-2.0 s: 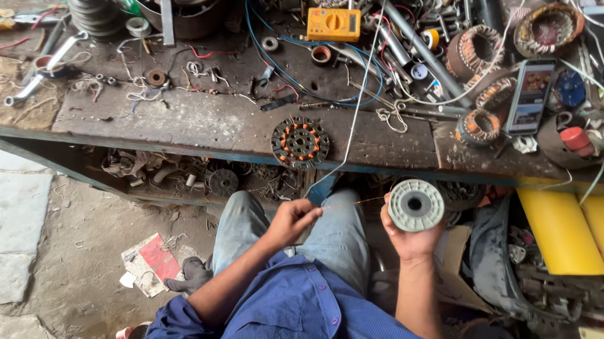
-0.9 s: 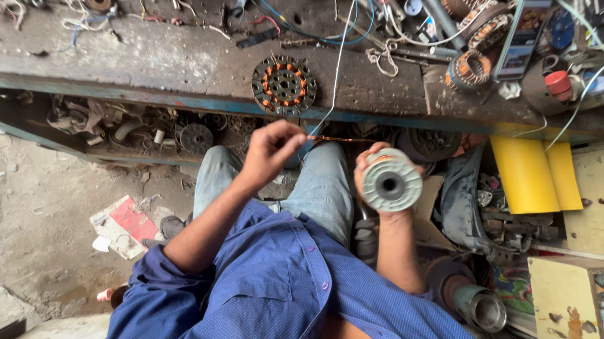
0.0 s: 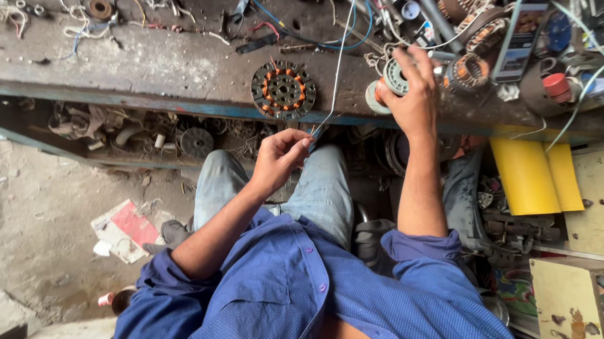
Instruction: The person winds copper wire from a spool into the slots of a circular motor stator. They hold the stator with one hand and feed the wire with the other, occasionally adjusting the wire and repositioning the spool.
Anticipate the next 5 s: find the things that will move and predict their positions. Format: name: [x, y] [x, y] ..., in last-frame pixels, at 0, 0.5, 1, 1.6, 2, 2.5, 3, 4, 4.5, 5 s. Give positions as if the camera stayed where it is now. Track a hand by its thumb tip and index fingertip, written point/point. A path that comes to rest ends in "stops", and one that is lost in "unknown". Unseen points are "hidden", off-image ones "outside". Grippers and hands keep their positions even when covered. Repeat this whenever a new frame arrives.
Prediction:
left hand: [307, 138]/[312, 139] [306, 147]/[311, 148] [308, 146]/[310, 143] [321, 141]/[317, 146] [323, 151]/[322, 149] [319, 153]/[333, 142] [321, 146]/[321, 143] [316, 159]/[315, 156] [324, 144]/[320, 148] [324, 149]/[324, 154]
right hand: [379, 84]/[399, 47] [319, 136]/[317, 124] [325, 147]/[324, 143] [320, 150]/[328, 133] [342, 130]/[335, 139] [341, 131]/[336, 141] [328, 156]/[326, 154] [335, 153]/[337, 150] [327, 157]/[327, 153] [326, 154]/[330, 149]

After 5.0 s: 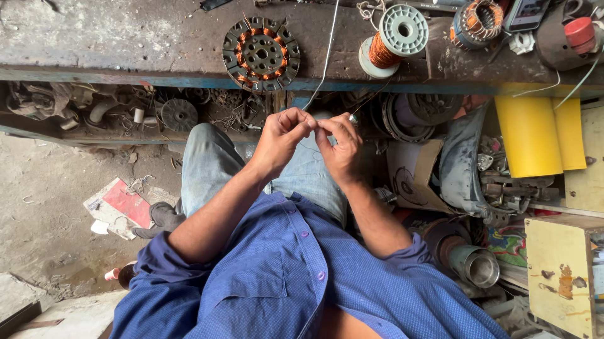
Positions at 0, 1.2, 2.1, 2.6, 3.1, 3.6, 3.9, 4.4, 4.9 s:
spool of copper wire: [392, 43] [341, 121] [382, 94] [376, 93] [355, 117] [341, 128] [358, 111] [351, 174] [315, 176]
long white cord: [321, 83] [336, 62] [322, 78] [323, 79] [322, 81] [318, 75] [322, 93] [320, 84] [312, 84]
left hand: [312, 122]/[313, 127] [320, 121]/[329, 82] [309, 160]/[299, 161] [297, 158]/[288, 161] [298, 152]/[292, 109] [310, 125]/[322, 119] [317, 138]/[326, 132] [309, 136]/[311, 129] [313, 162]/[312, 153]
right hand: [315, 127]/[318, 122] [367, 119]/[367, 77] [420, 87]/[384, 78] [415, 86]/[389, 80] [381, 108]/[363, 80] [371, 109]/[340, 102] [384, 105]/[350, 103] [359, 168]/[343, 134] [313, 169]/[313, 136]

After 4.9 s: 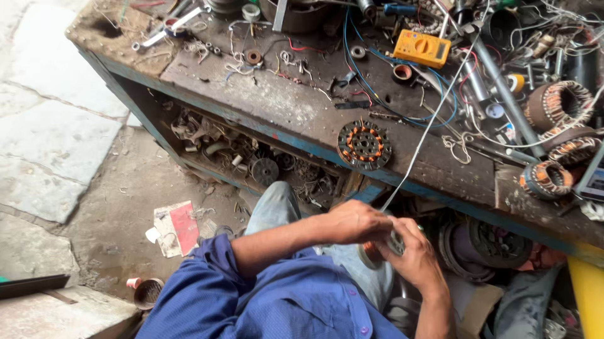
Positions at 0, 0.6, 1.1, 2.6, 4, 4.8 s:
spool of copper wire: [380, 249] [442, 215] [481, 213] [433, 252] [550, 211] [542, 186]
long white cord: [406, 176] [411, 182] [413, 189] [392, 183] [378, 193] [351, 186]
left hand: [384, 235]/[385, 228] [389, 257]/[384, 252] [398, 257]/[389, 255] [399, 223]/[394, 221] [362, 199]/[367, 193] [333, 181]/[334, 181]
right hand: [379, 243]/[389, 216] [453, 220]/[459, 206] [514, 237]/[497, 214] [433, 250]/[410, 227] [570, 243]/[562, 214] [551, 197]/[563, 181]

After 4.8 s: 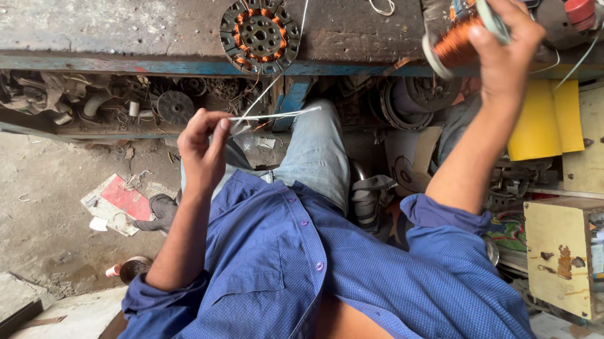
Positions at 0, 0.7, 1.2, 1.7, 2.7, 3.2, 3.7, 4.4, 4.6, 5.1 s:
spool of copper wire: [464, 38] [404, 40] stops
long white cord: [255, 117] [280, 125] [299, 140] [289, 136] [258, 102] [246, 144] [232, 142] [253, 140] [259, 139] [298, 168]
left hand: [230, 121]/[231, 120] [254, 140]/[246, 104] [277, 157]/[277, 142] [234, 137]/[233, 139] [51, 20]/[65, 44] [73, 102]/[82, 120] [168, 163]/[167, 166] [228, 143]/[262, 132] [220, 128]/[267, 154] [319, 185]/[313, 185]
right hand: [474, 35]/[485, 6] [340, 119]/[342, 125] [340, 115]/[329, 108] [357, 109]/[350, 116] [360, 137]/[356, 136] [363, 127]/[359, 130] [351, 119]/[352, 120] [281, 153]/[283, 127] [279, 158]/[280, 140] [289, 143]/[283, 134]

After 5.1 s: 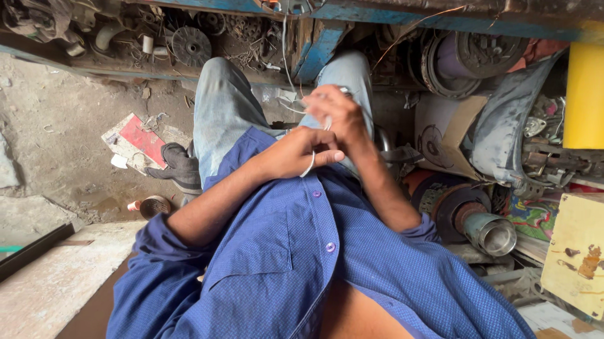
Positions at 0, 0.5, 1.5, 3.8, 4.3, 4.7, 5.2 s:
long white cord: [316, 137] [360, 108] [431, 55] [382, 126] [347, 129] [319, 120] [368, 113]
left hand: [339, 158]/[331, 157] [325, 125]/[329, 88] [368, 68]/[350, 83] unknown
right hand: [309, 109]/[304, 98] [394, 87]/[354, 79] outside/[603, 21] [413, 112]/[408, 131] [342, 119]/[338, 128] [318, 126]/[326, 123] [373, 96]/[370, 99]

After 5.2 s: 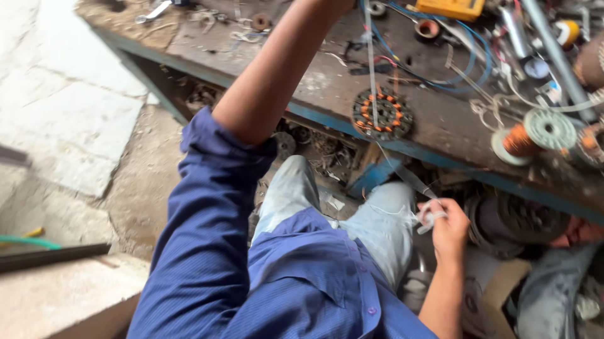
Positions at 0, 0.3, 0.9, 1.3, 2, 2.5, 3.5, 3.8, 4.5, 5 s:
long white cord: [425, 215] [422, 221] [429, 136] [423, 130] [426, 148] [438, 123] [465, 96] stops
left hand: [394, 27]/[386, 21] [408, 27]/[396, 12] [380, 83]/[371, 61] [363, 96]/[364, 85] [355, 123]/[350, 106] [384, 107]/[372, 88] [398, 81]/[404, 69] [400, 86]/[401, 80] [398, 85]/[408, 75] [394, 84]/[393, 81]
right hand: [433, 202]/[429, 204] [425, 208]/[426, 201] [450, 118]/[450, 116] [440, 128]/[441, 121] [425, 147]/[437, 140] [440, 121]/[446, 119] [444, 181]/[453, 175] [412, 192]/[419, 186] [452, 211]/[457, 212] [438, 217]/[441, 217]

